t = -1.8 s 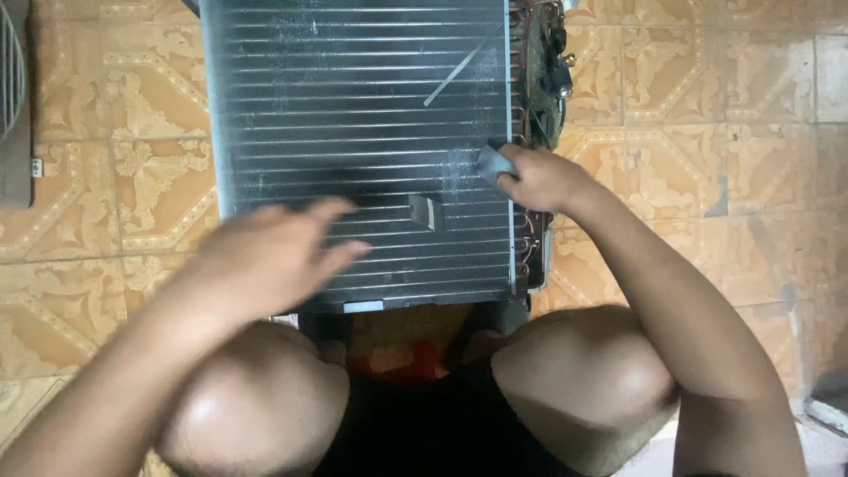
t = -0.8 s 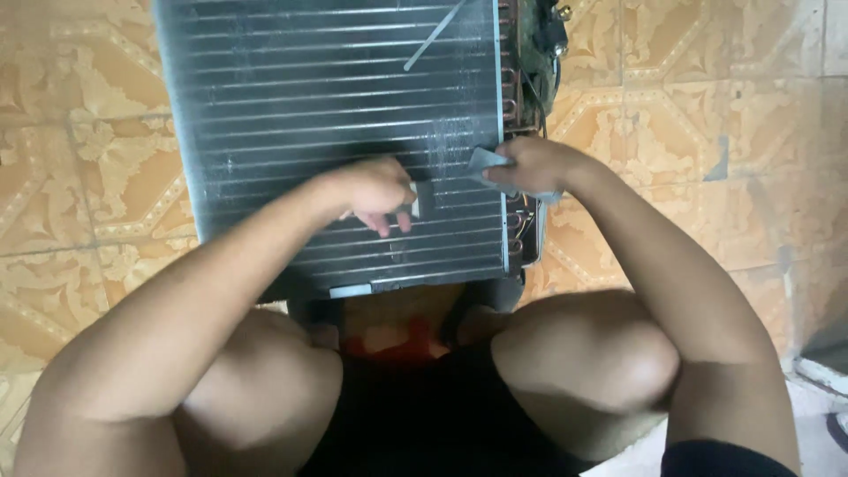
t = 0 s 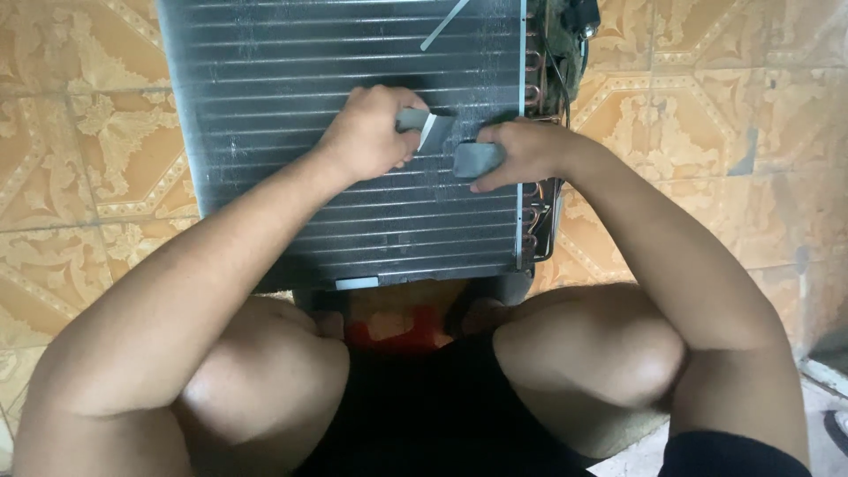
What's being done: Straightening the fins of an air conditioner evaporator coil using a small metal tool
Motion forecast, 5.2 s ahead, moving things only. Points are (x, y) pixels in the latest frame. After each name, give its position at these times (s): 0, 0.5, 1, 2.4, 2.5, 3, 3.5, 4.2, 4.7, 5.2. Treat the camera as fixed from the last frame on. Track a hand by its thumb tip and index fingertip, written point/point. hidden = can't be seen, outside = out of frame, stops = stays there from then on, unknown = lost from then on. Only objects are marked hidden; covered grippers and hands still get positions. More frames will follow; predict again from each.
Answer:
bent gray metal blade: (427, 129) (428, 151) (423, 171) (421, 172) (422, 161) (410, 178) (412, 170) (414, 166) (408, 177) (406, 176)
flat blue-gray metal strip: (478, 159) (475, 164) (468, 178) (466, 172) stops
left hand: (407, 141)/(424, 122) (415, 141)/(416, 134) (411, 182)/(412, 163) (425, 197)/(428, 178) (432, 190)/(432, 168) (431, 214)/(426, 174) (420, 201)/(427, 166) (426, 197)/(431, 164) (422, 205)/(430, 175) (426, 208)/(424, 173)
right hand: (480, 192)/(490, 162) (487, 195)/(474, 158) (474, 201)/(469, 168) (468, 197)/(467, 166) (466, 195)/(466, 164) (470, 187)/(467, 159) (468, 196)/(468, 163) (466, 188)/(465, 159) (462, 190)/(462, 152) (464, 168)/(480, 168)

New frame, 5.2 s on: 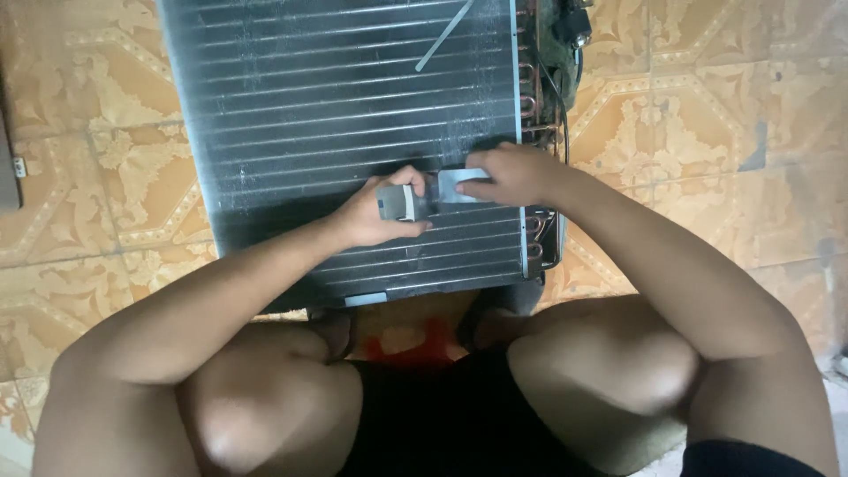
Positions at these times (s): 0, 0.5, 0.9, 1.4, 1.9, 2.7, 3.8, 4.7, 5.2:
flat blue-gray metal strip: (462, 184) (454, 196) (454, 197) (450, 197) (445, 197) (444, 198) (436, 194) (453, 197) (450, 198)
right hand: (462, 187)/(479, 184) (452, 191)/(470, 196) (456, 192)/(472, 195) (450, 197)/(465, 196) (448, 195)/(469, 202) (448, 200)/(470, 205) (432, 188)/(443, 203) (455, 187)/(468, 194) (453, 187)/(463, 194)

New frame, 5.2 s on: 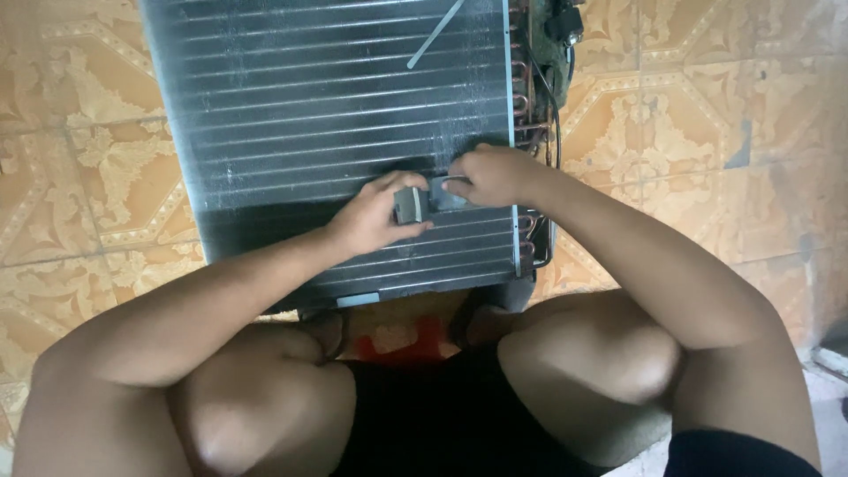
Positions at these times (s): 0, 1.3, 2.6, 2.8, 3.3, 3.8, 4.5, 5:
bent gray metal blade: (412, 205) (410, 211) (398, 202) (398, 205) (390, 188) stops
left hand: (424, 228)/(424, 187) (430, 236)/(422, 174) (411, 217)/(413, 204) (414, 218)/(415, 203) (412, 196)/(412, 182) stops

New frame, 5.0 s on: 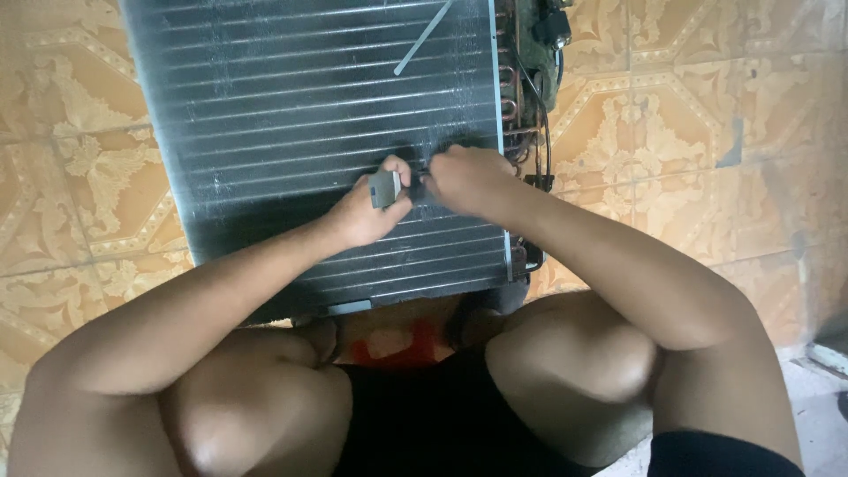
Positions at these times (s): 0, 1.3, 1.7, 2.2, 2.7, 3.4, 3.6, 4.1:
flat blue-gray metal strip: (427, 189) (427, 178) (427, 178) (424, 182) (435, 168) (430, 176) stops
right hand: (431, 183)/(448, 196) (432, 166)/(448, 176) (431, 165)/(451, 177) (428, 168)/(449, 182) (435, 156)/(446, 166) (434, 163)/(446, 167) stops

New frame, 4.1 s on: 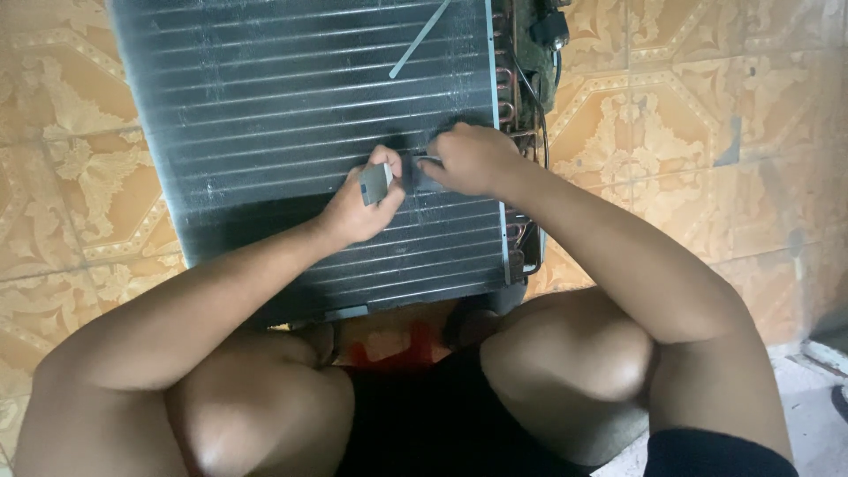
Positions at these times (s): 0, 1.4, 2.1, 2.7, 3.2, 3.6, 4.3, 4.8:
bent gray metal blade: (376, 183) (379, 185) (378, 182) (383, 180) (389, 203) (388, 203) (384, 200) (387, 209)
flat blue-gray metal strip: (428, 176) (427, 174) (423, 177) (440, 199) (443, 193) (437, 203) stops
left hand: (397, 184)/(399, 174) (400, 187)/(401, 175) (401, 183)/(403, 171) (400, 189)/(403, 172) (409, 211)/(411, 192) (404, 216)/(409, 196) (399, 216)/(406, 200) (408, 225)/(407, 206)
right hand: (428, 161)/(444, 170) (426, 164)/(442, 161) (423, 164)/(441, 174) (439, 188)/(451, 190) (444, 183)/(458, 185) (439, 192)/(454, 197) (433, 186)/(447, 193) (435, 184)/(450, 193)

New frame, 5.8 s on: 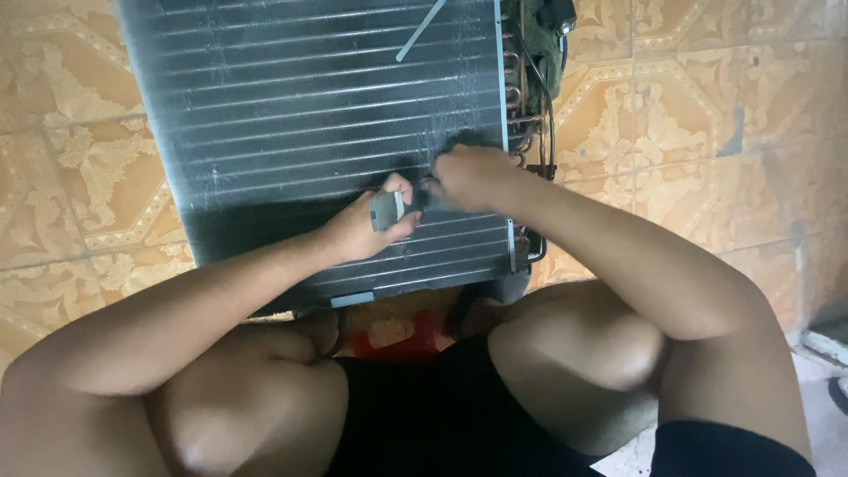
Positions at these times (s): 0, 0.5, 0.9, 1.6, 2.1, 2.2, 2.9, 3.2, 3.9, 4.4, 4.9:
bent gray metal blade: (387, 209) (381, 203) (383, 190) (387, 190) (389, 187) (390, 187) (387, 190) (385, 191) (391, 197) (385, 197) (384, 196)
flat blue-gray metal strip: (433, 196) (424, 201) (441, 190) (429, 191) (431, 190) (433, 193) (432, 198) (436, 170) (439, 180) (432, 180) (429, 180)
left hand: (414, 222)/(408, 204) (407, 207)/(406, 194) (405, 198)/(408, 188) (406, 194)/(409, 188) (410, 196)/(413, 186) (406, 196)/(412, 185) (407, 199)/(414, 189) (407, 199)/(410, 189) (408, 204)/(408, 194) (405, 196)/(407, 190) (401, 193)/(405, 189)
right hand: (433, 181)/(453, 194) (424, 184)/(434, 197) (439, 170)/(453, 183) (431, 180)/(453, 193) (430, 174)/(448, 189) (433, 179)/(450, 190) (427, 180)/(441, 193) (431, 158)/(442, 177) (437, 171)/(451, 173) (433, 165)/(446, 169) (425, 167)/(443, 175)

